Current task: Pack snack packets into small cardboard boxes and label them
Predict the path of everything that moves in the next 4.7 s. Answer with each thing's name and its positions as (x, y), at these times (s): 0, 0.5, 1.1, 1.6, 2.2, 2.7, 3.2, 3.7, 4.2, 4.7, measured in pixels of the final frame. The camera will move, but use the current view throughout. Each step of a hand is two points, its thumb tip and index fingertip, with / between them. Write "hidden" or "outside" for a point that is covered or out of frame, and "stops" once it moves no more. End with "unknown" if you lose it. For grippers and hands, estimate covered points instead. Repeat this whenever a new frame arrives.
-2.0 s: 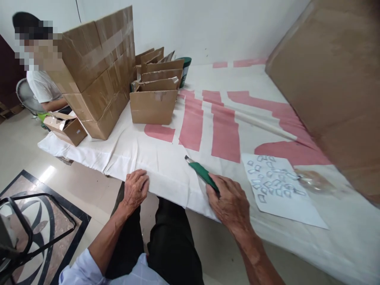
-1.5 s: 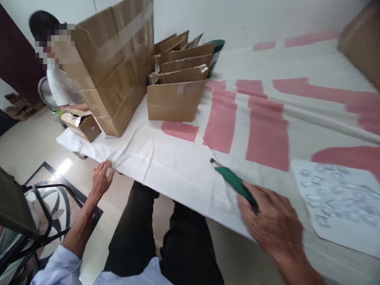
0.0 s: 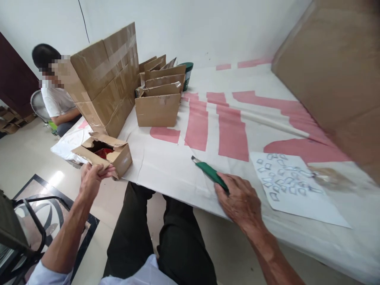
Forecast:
small cardboard box: (106, 154) (115, 156) (120, 155) (129, 155) (126, 152) stops
small white label sticker: (125, 161) (136, 162) (143, 165) (142, 159) (142, 155) (140, 155) (140, 156) hidden hidden hidden
left hand: (103, 163)/(101, 164) (100, 163)/(95, 156) (99, 154)/(102, 136) (96, 149)/(99, 138) (96, 146)/(99, 137) (96, 149)/(98, 140) stops
right hand: (217, 183)/(214, 174) (217, 183)/(213, 173) (166, 179)/(161, 166) (139, 189)/(135, 174) (140, 161)/(139, 152) (140, 158)/(136, 151) (141, 158)/(137, 156) (136, 158)/(139, 157) (139, 157)/(141, 157) (140, 156)/(141, 157)

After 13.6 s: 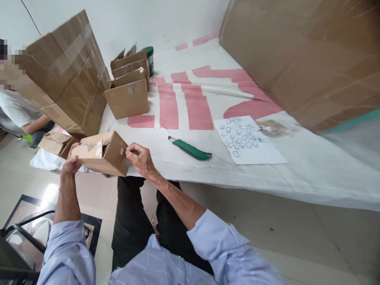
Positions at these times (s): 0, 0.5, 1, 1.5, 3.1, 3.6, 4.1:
small cardboard box: (102, 154) (102, 154) (102, 155) (103, 155) hidden hidden (118, 149)
small white label sticker: (122, 151) (123, 152) (124, 153) (125, 154) (278, 125) (262, 131) hidden
right hand: (126, 153)/(128, 156) (121, 154)/(123, 157) (125, 155)/(128, 157) (125, 154)/(127, 157) (281, 128)/(271, 131) (265, 134)/(255, 139) (277, 141)/(262, 141)

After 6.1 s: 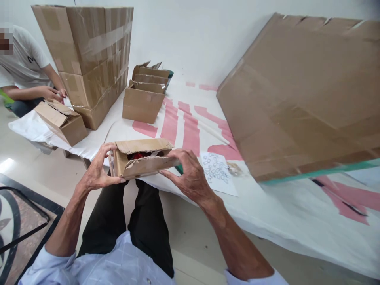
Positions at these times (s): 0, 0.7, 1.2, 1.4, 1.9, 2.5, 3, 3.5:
small cardboard box: (142, 158) (148, 155) (164, 149) stops
left hand: (125, 181)/(119, 148) (142, 180)/(136, 137) (158, 173)/(152, 136) stops
right hand: (159, 168)/(165, 157) (176, 152)/(171, 144) (152, 152)/(149, 158) (154, 153)/(151, 162) (151, 155)/(150, 164) (151, 157)/(149, 162) (151, 155)/(149, 163) (154, 155)/(147, 160)

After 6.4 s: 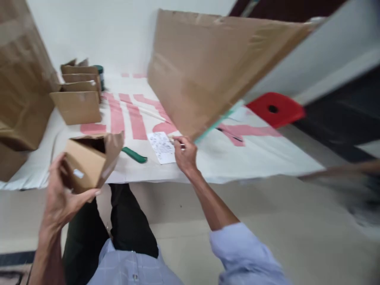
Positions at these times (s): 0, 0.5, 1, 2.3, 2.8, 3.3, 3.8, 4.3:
small cardboard box: (92, 162) (95, 160) (98, 158) (105, 157) (106, 157) (109, 158) stops
left hand: (101, 191)/(66, 153) (104, 186)/(78, 153) (108, 184)/(82, 153) (107, 183)/(90, 151) (107, 184)/(92, 151) (106, 184)/(93, 151) (113, 182)/(96, 149) (113, 182)/(96, 150)
right hand: (174, 141)/(169, 140) (91, 172)/(85, 176) (91, 168)/(90, 173) (98, 167)/(95, 171) (99, 168)/(98, 174) (99, 169)/(99, 174) (101, 166)/(99, 173) (102, 163)/(104, 171)

